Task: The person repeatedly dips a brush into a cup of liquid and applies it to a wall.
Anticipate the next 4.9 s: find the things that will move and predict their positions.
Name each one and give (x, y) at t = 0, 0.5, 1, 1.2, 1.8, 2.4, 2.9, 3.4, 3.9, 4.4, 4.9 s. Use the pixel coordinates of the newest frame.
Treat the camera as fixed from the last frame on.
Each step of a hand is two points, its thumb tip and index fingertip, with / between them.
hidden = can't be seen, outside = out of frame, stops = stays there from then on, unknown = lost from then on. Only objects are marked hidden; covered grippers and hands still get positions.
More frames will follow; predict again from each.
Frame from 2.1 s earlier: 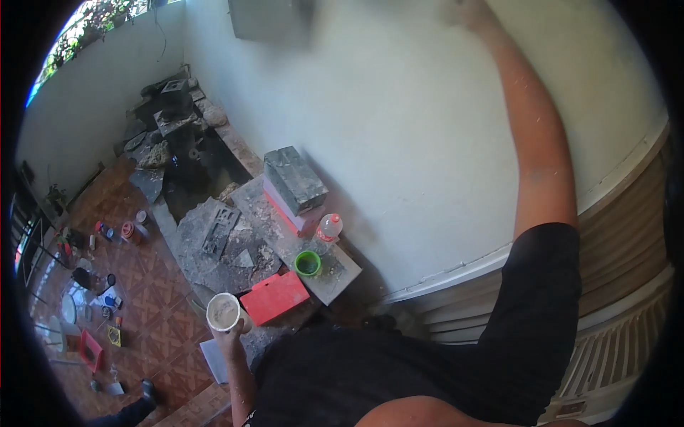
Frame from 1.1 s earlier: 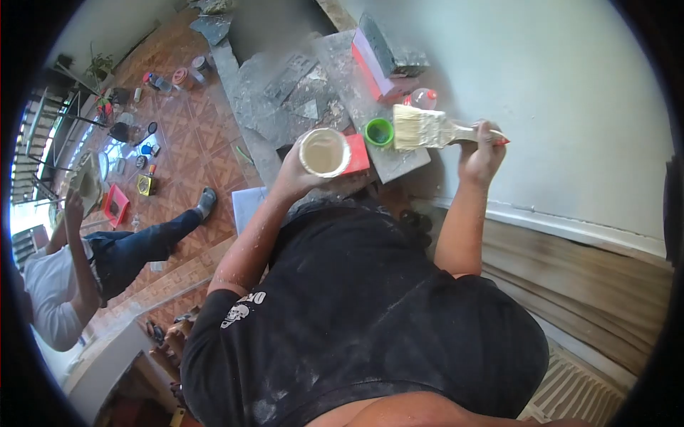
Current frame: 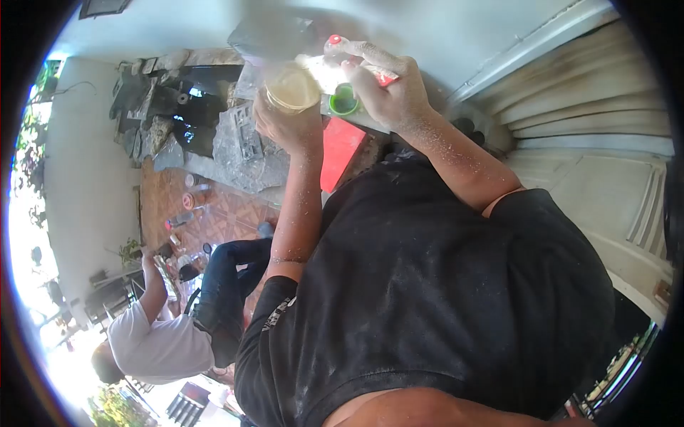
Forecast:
white plastic paint cup: (292, 90) (330, 71) (340, 54) (336, 56) (346, 41) (349, 38) (357, 62) (352, 54) (329, 64) (326, 103) (325, 141)
paintbrush with red-tipped handle: (340, 62) (384, 49) (386, 31) (382, 27) (382, 24) (376, 26) (390, 41) (383, 37) (369, 36) (352, 91) (348, 138)
left hand: (315, 89)/(265, 86) (342, 73)/(310, 64) (354, 58)/(319, 42) (349, 59)/(318, 44) (372, 49)/(332, 31) (370, 51)/(341, 23) (361, 82)/(359, 48) (371, 68)/(344, 37) (352, 76)/(322, 50) (342, 106)/(304, 95) (345, 142)/(302, 131)
right hand: (349, 68)/(344, 62) (376, 34)/(398, 50) outside/(396, 23) outside/(391, 23) (379, 25)/(379, 21) (380, 37)/(369, 26) (403, 52)/(383, 42) (393, 45)/(378, 36) (372, 27)/(376, 33) (346, 90)/(371, 84) (336, 138)/(361, 131)

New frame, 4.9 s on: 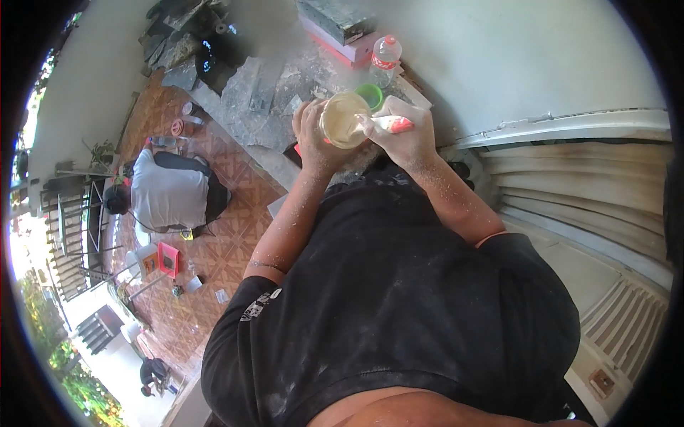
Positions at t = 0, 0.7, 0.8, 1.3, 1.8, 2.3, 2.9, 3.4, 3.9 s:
white plastic paint cup: (345, 120) (349, 115) (349, 111) (358, 111) (382, 105) (379, 98) (354, 99) (367, 113) (358, 124)
paintbrush with red-tipped handle: (373, 124) (388, 109) (391, 108) (541, 30) hidden hidden hidden hidden hidden
left hand: (362, 129)/(330, 100) (365, 131)/(349, 97) (365, 129)/(349, 94) (374, 132)/(363, 101) (391, 128)/(385, 95) (390, 119)/(381, 89) (369, 117)/(359, 88) (379, 132)/(369, 102) (371, 143)/(359, 113)
right hand: (363, 118)/(387, 123) (418, 100)/(419, 103) (416, 98)/(419, 106) (567, 41)/(568, 59) unknown

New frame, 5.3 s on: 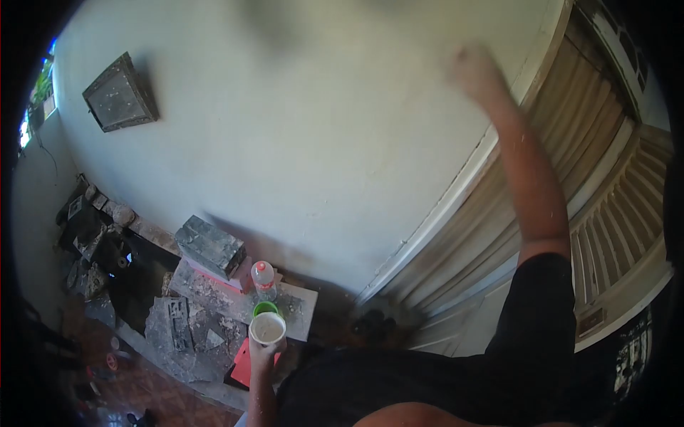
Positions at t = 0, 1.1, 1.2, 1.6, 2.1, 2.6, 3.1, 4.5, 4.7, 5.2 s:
white plastic paint cup: (267, 329) (246, 360) (244, 368) (242, 386) (244, 383) (238, 387) (237, 381) (243, 387) (244, 383) (253, 379)
paintbrush with red-tipped handle: (455, 62) (403, 84) (372, 137) (395, 29) (342, 152) (330, 79) (339, 46) (266, 346) (256, 384) (255, 381)
left hand: (283, 340)/(265, 321) (263, 368)/(242, 351) (260, 375)/(240, 360) (260, 392)/(236, 376) (261, 390)/(240, 375) (255, 393)/(233, 378) (255, 389)/(234, 372) (262, 392)/(227, 379) (264, 385)/(224, 375) (272, 377)/(245, 369)
right hand: (443, 53)/(452, 59) (391, 84)/(394, 79) (364, 140)/(365, 135) (384, 35)/(387, 44) (335, 148)/(340, 146) (319, 81)/(326, 80) (320, 63)/(323, 57) (278, 342)/(269, 336) (261, 385)/(252, 378) (256, 381)/(254, 375)

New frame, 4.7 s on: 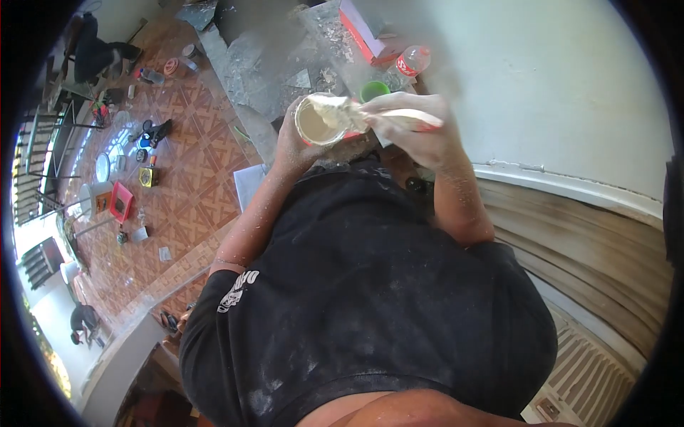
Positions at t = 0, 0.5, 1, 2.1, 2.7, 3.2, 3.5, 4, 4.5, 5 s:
white plastic paint cup: (320, 120) (337, 122) (363, 126) (438, 76) (426, 107) (418, 109) (398, 106) (389, 109) (373, 111) (349, 111)
paintbrush with red-tipped handle: (369, 115) (349, 120) (385, 116) (502, 95) (588, 112) (614, 107) (543, 114) hidden (642, 103) (562, 108)
left hand: (339, 138)/(306, 96) (359, 137)/(343, 104) (378, 138)/(372, 109) (449, 96)/(438, 64) (432, 124)/(428, 99) (422, 129)/(421, 104) (405, 123)/(404, 100) (393, 125)/(394, 103) (382, 127)/(380, 102) (358, 125)/(355, 101)
right hand: (374, 122)/(370, 107) (351, 122)/(353, 115) (383, 113)/(387, 111) (518, 98)/(517, 107) (588, 142)/(588, 134) (602, 120)/(604, 117) (549, 122)/(545, 119) unknown

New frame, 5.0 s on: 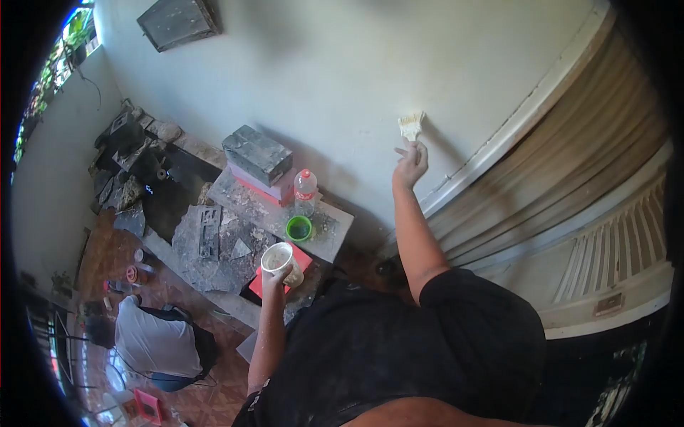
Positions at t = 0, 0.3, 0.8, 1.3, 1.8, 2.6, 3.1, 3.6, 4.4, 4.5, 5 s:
white plastic paint cup: (279, 260) (276, 260) (271, 259) (273, 254) (276, 270) (292, 275) (292, 246) (257, 105) (288, 79) (286, 77) (293, 138)
paintbrush with red-tipped handle: (411, 131) (475, 21) (415, 96) (432, 1) outside outside outside (263, 48) (299, 21) outside outside
left hand: (290, 267)/(279, 250) (286, 265)/(276, 249) (283, 266)/(272, 249) (286, 260)/(277, 242) (291, 275)/(274, 259) (306, 286)/(286, 264) (308, 255)/(289, 232) (285, 118)/(249, 90) (308, 89)/(277, 68) (306, 88)/(277, 67) (309, 145)/(288, 129)
right hand: (414, 141)/(413, 138) (475, 26)/(471, 23) (416, 103)/(413, 100) (440, 10)/(431, 10) outside outside outside (273, 8)/(276, 24) outside/(302, 4) outside outside

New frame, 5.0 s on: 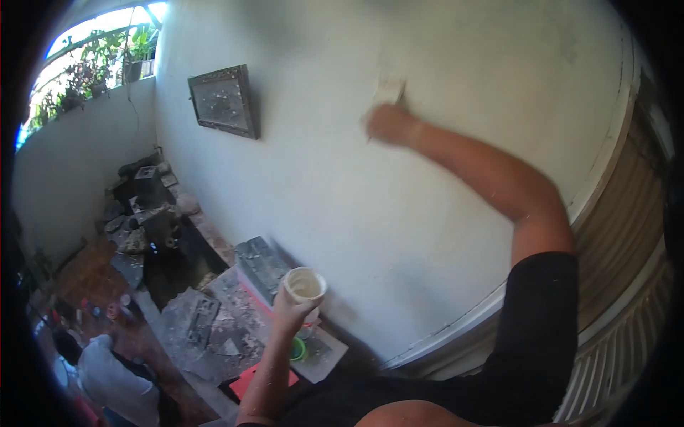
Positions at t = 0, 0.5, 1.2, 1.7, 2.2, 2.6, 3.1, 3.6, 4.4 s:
white plastic paint cup: (305, 286) (293, 290) (270, 297) (261, 301) (254, 299) (244, 312) (245, 316) (244, 328) (247, 328)
paintbrush with red-tipped handle: (387, 97) (408, 43) (386, 81) (385, 68) (384, 56) (390, 37) (397, 16) hidden hidden
left hand: (319, 297)/(301, 275) (310, 303)/(290, 279) (287, 310)/(265, 286) (280, 311)/(255, 289) (274, 311)/(247, 287) (265, 320)/(239, 300) (265, 326)/(241, 308) (265, 336)/(240, 318) (267, 336)/(243, 319)
right hand: (372, 132)/(377, 127) (403, 21)/(410, 22) (374, 69)/(381, 70) (413, 26)/(420, 19) (379, 33)/(385, 37) outside outside/(394, 3) outside outside

